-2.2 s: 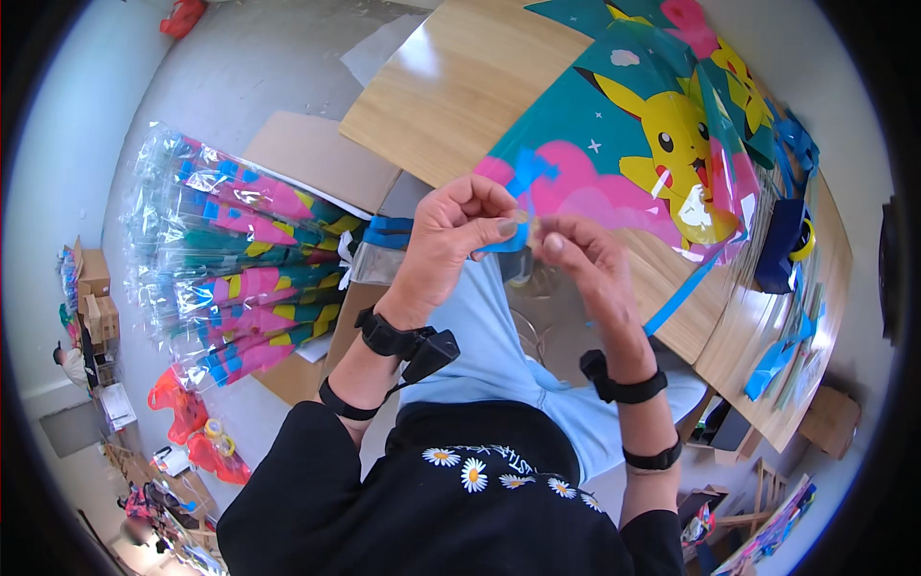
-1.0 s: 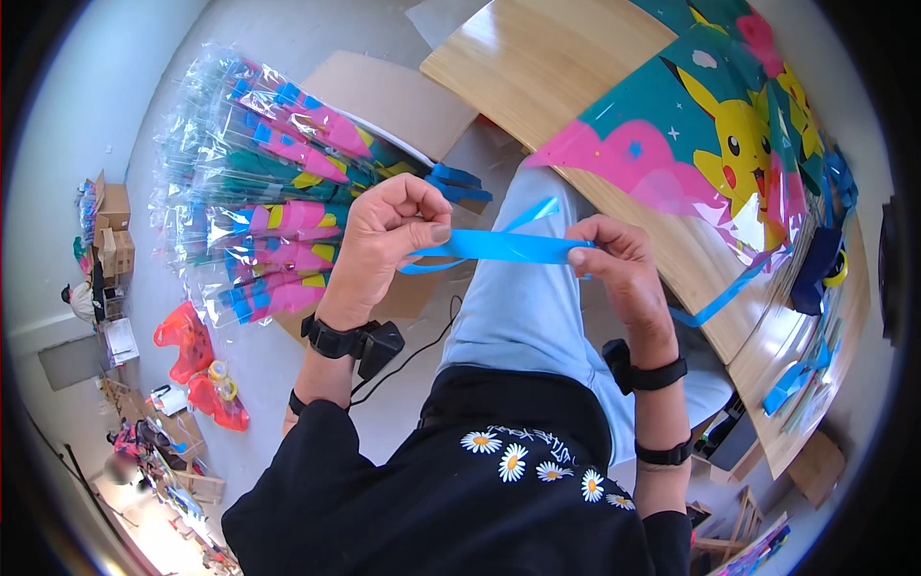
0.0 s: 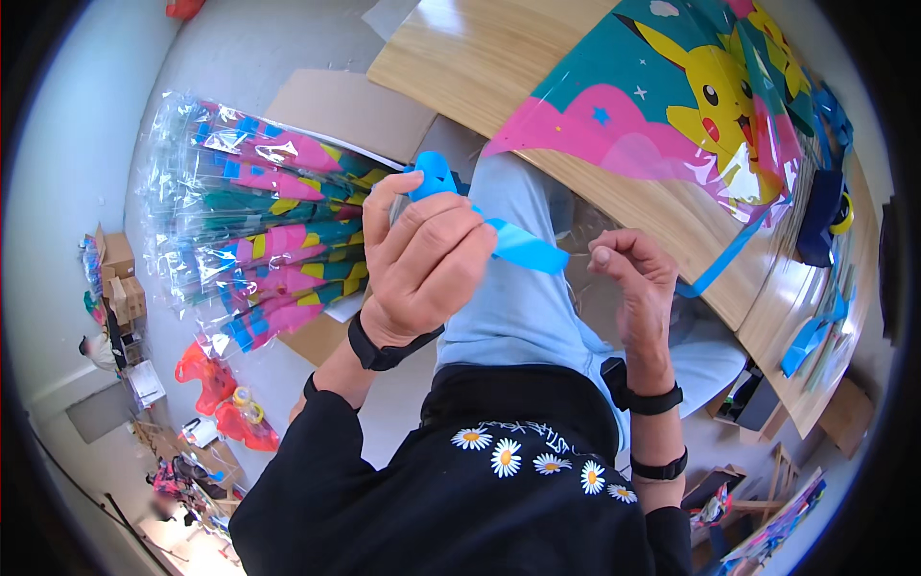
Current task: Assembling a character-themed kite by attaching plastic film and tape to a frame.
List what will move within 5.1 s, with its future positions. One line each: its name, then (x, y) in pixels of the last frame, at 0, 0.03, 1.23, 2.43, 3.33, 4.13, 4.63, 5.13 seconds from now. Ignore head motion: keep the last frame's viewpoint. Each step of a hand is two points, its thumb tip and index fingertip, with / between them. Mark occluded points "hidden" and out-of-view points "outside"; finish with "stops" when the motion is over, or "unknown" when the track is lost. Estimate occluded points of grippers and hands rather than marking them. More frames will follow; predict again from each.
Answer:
blue plastic ribbon: (504, 240) (504, 240) (517, 236) (488, 261) (507, 269) (512, 166) (518, 149) (525, 135)
left hand: (477, 230)/(489, 233) (476, 229)/(489, 231) (490, 270)/(481, 263) (483, 223)/(482, 211) (492, 261)/(496, 257) (512, 166)/(500, 172) (516, 148)/(506, 153) (520, 143)/(503, 147)
right hand: (600, 253)/(599, 246) (601, 251)/(599, 244) (535, 219)/(527, 230) (487, 276)/(493, 287) (521, 246)/(511, 232) (574, 157)/(584, 112) (568, 152)/(579, 109) (532, 179)/(539, 130)

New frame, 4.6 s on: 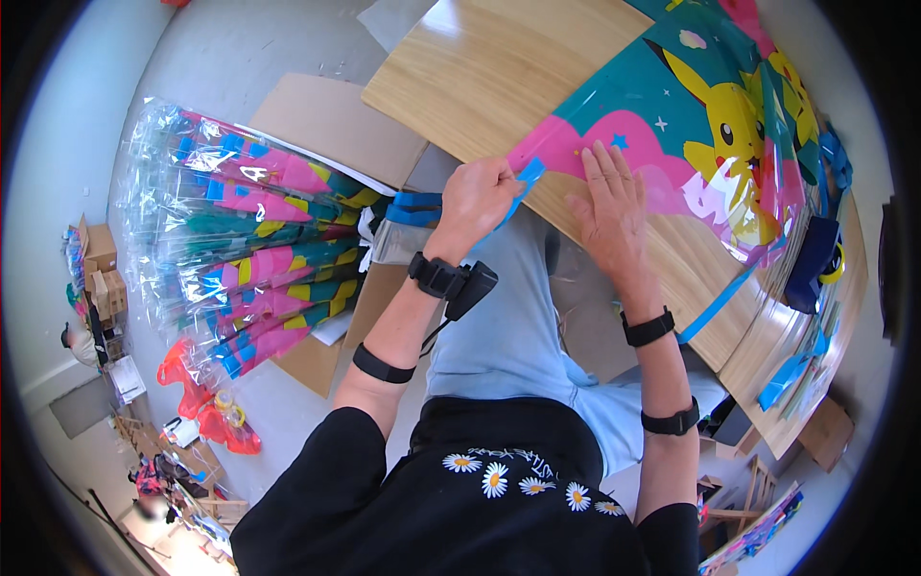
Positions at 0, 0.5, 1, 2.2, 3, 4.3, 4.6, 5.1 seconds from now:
blue plastic ribbon: (521, 187) (529, 174) (538, 165) (532, 165) (514, 160) (517, 159) (515, 162) (531, 163)
left hand: (520, 187)/(508, 190) (523, 181)/(505, 183) (523, 215)/(534, 183) (518, 215)/(531, 183) (496, 210)/(511, 174) (496, 207)/(514, 173) (501, 209)/(518, 175) (518, 210)/(531, 179)
right hand: (574, 195)/(590, 151) (534, 221)/(546, 171) (539, 223)/(548, 170) (535, 225)/(543, 168) (821, 291)/(815, 290) (797, 303)/(789, 303) (773, 316)/(772, 322) (661, 200)/(662, 205)

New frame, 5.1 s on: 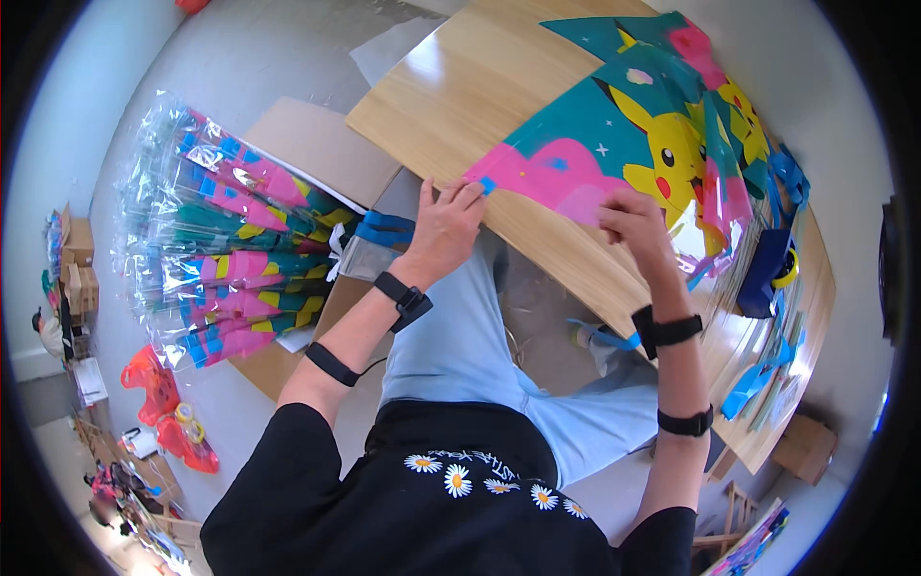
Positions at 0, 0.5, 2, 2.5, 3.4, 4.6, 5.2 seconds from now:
Pikachu kite film: (643, 156) (643, 156) (643, 156) (643, 156) (640, 156) (627, 134) (628, 125)
blue plastic ribbon: (485, 186) (482, 189) (478, 196) (478, 195) (470, 164) (416, 80) (416, 80)
bunch of blue ribbons: (757, 379) (757, 379) (757, 379) (757, 379) (757, 379) (757, 379) (777, 371)
left hand: (472, 228)/(484, 200) (481, 225)/(485, 203) (485, 228)/(487, 214) (484, 229)/(488, 210) (465, 207)/(464, 168) (551, 196)/(568, 149) (587, 291)/(609, 266)
right hand: (599, 213)/(600, 218) (515, 182)/(523, 180) (503, 182)/(513, 173) (498, 184)/(517, 180) (610, 237)/(643, 218) (636, 253)/(656, 236) (739, 386)/(740, 385)

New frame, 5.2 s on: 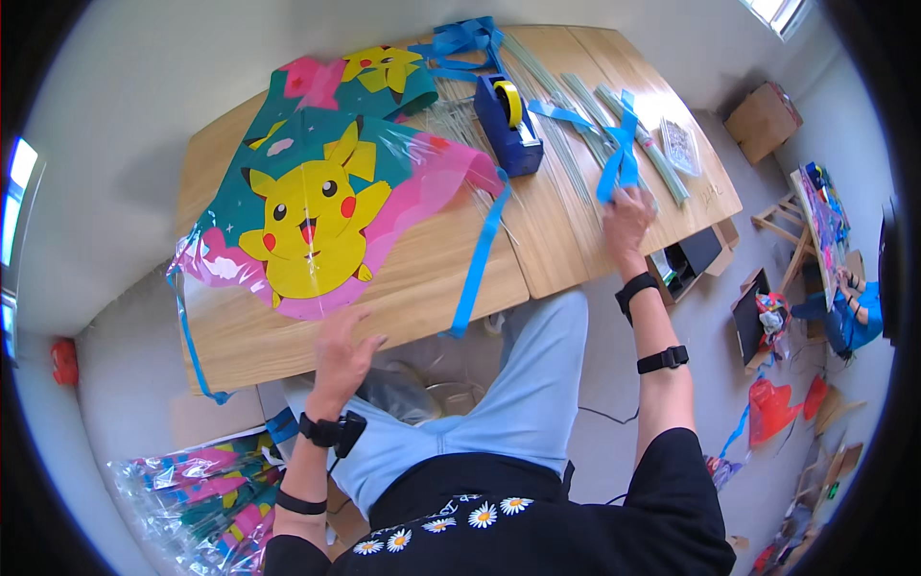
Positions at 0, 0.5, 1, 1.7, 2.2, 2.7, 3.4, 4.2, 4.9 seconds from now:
blue plastic ribbon: hidden (482, 236) (477, 219) (269, 212) (278, 240) stops
blue plastic ribbon: hidden hidden hidden (495, 206) (511, 220) (436, 242) (390, 308) (398, 304) (409, 313)
bunch of blue ribbons: (619, 151) (576, 193) (577, 195) (577, 201) (571, 186) (563, 180) (577, 160) (618, 129) (626, 140)
left hand: (374, 342)/(363, 313) (477, 265)/(481, 266) (448, 228)/(452, 231) (132, 102)/(136, 104) (466, 160)/(461, 132) (412, 234)/(414, 226) (360, 297)/(355, 294) (376, 294)/(377, 279) (410, 319)/(400, 326)
right hand: (611, 204)/(611, 202) (484, 287)/(480, 282) (540, 216)/(551, 196) (587, 179)/(581, 177) (570, 165)/(570, 172) (554, 190)/(577, 162) (577, 110)/(581, 109) (635, 153)/(649, 159) (426, 302)/(422, 304)

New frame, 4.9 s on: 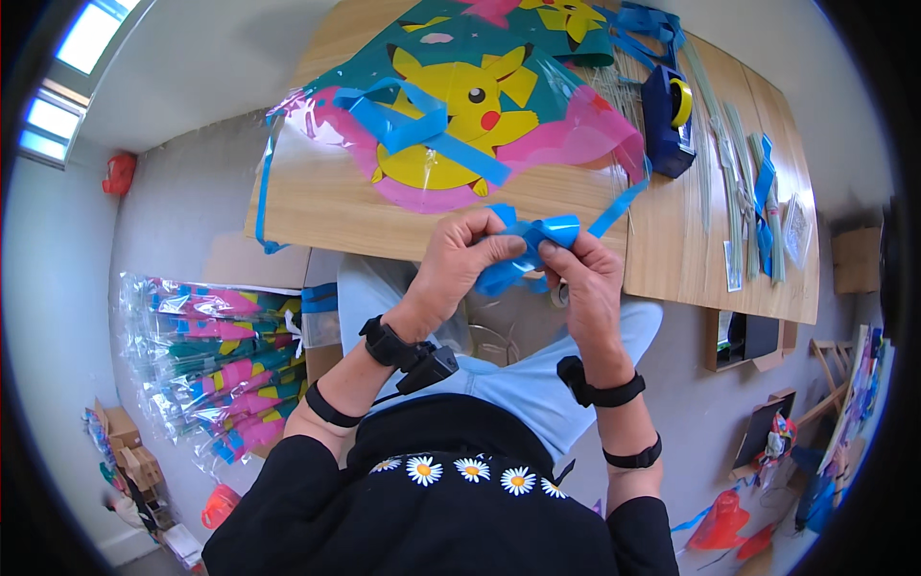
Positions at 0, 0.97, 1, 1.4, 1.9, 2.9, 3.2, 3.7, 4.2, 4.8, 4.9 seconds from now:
Pikachu kite film: (453, 98) (453, 98) (453, 98) (453, 98) (453, 98) (426, 114) stops
blue plastic ribbon: (524, 245) (489, 322) (485, 323) (425, 273) (380, 293) (401, 291) (401, 302) (433, 234) (453, 241) (433, 269) (431, 272)
left hand: (522, 251)/(508, 252) (394, 284)/(395, 272) (404, 286)/(407, 272) (362, 257)/(353, 238) (380, 266)/(389, 260) (396, 322)/(410, 290) (396, 325)/(412, 297) (414, 251)/(416, 244) (445, 262)/(448, 254) (440, 314)/(441, 300) (432, 302)/(435, 293)
right hand: (545, 243)/(540, 243) (554, 313)/(558, 291) (520, 296)/(527, 275) (453, 271)/(457, 274) (398, 333)/(388, 299) (466, 223)/(476, 180) (504, 210)/(517, 170) (624, 139)/(645, 114) (655, 113)/(660, 102) (439, 257)/(433, 259) (432, 273)/(428, 271)

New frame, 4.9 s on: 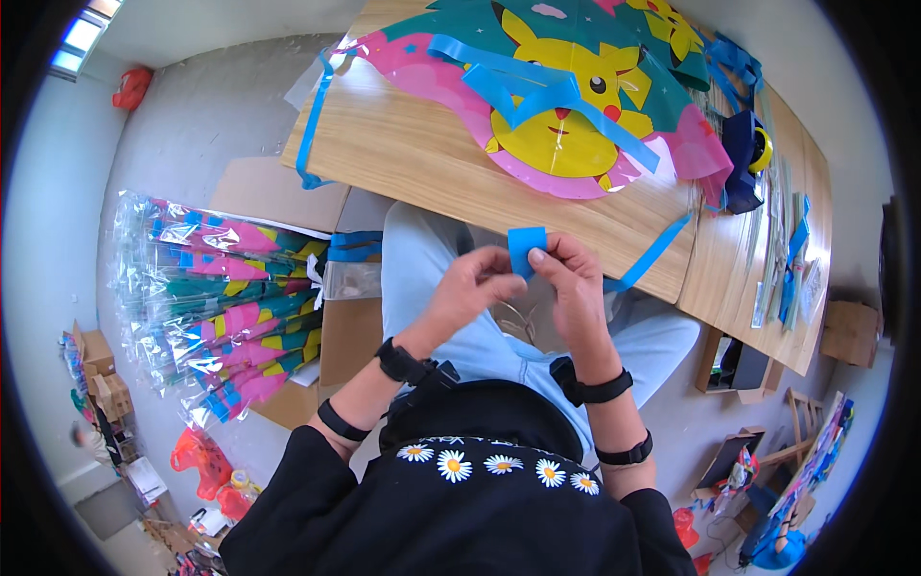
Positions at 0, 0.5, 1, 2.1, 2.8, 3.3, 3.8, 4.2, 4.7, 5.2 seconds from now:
blue plastic ribbon: (527, 249) (530, 230) (529, 198) (526, 196) (529, 195) (528, 192) (526, 193) stops
left hand: (519, 281)/(519, 271) (536, 201)/(538, 196) (526, 239)/(534, 208) (525, 240)/(531, 204) (526, 247)/(533, 210) (526, 245)/(534, 208) (527, 244)/(532, 206) (524, 252)/(530, 211) stops
right hand: (533, 252)/(528, 249) (517, 263)/(515, 268) (506, 260)/(501, 262) (549, 229)/(572, 190) (545, 229)/(568, 190) (538, 230)/(550, 188) (536, 229)/(545, 190) unknown

